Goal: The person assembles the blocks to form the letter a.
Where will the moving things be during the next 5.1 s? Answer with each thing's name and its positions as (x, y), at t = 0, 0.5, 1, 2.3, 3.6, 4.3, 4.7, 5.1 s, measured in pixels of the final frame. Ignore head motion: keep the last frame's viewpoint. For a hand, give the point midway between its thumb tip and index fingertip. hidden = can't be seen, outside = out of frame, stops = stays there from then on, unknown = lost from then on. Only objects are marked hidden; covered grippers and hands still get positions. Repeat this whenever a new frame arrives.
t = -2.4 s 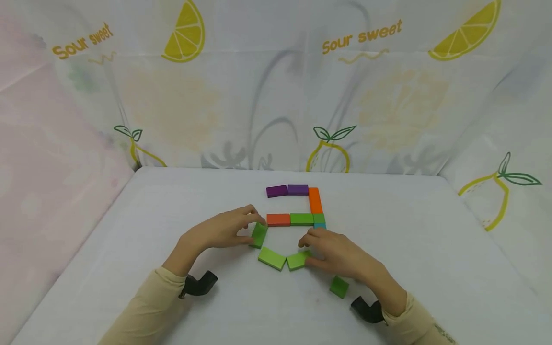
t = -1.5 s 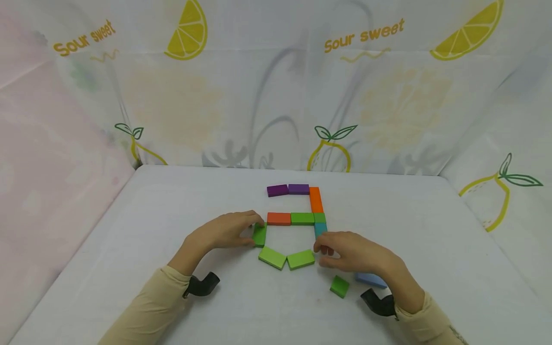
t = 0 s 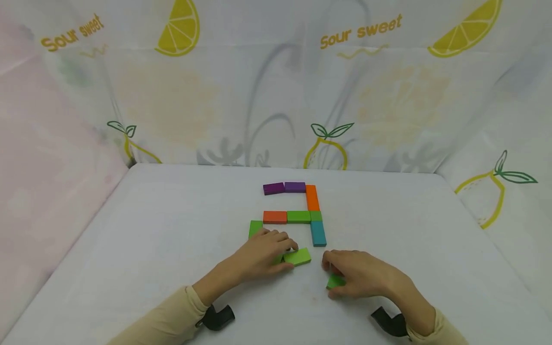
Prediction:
small green square block: (336, 283) (336, 279) (335, 276) (322, 256) (318, 254) stops
right hand: (322, 285) (323, 282) (326, 280) (317, 261) (315, 260) (316, 260) (316, 259) (321, 256)

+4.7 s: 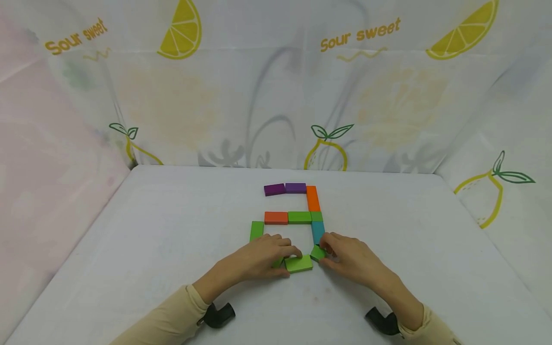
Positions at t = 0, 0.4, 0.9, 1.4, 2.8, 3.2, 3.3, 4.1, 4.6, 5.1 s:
light blue block: hidden hidden (369, 275) (369, 276) (354, 268) (351, 265) (351, 265) (344, 262) (339, 262) (337, 261)
left hand: (291, 269) (284, 264) (269, 263) (266, 255) (250, 235) stops
right hand: (317, 259) (322, 256) (344, 270) (349, 274) (341, 268) (338, 265) (338, 265) (331, 264) (327, 264) (325, 264)

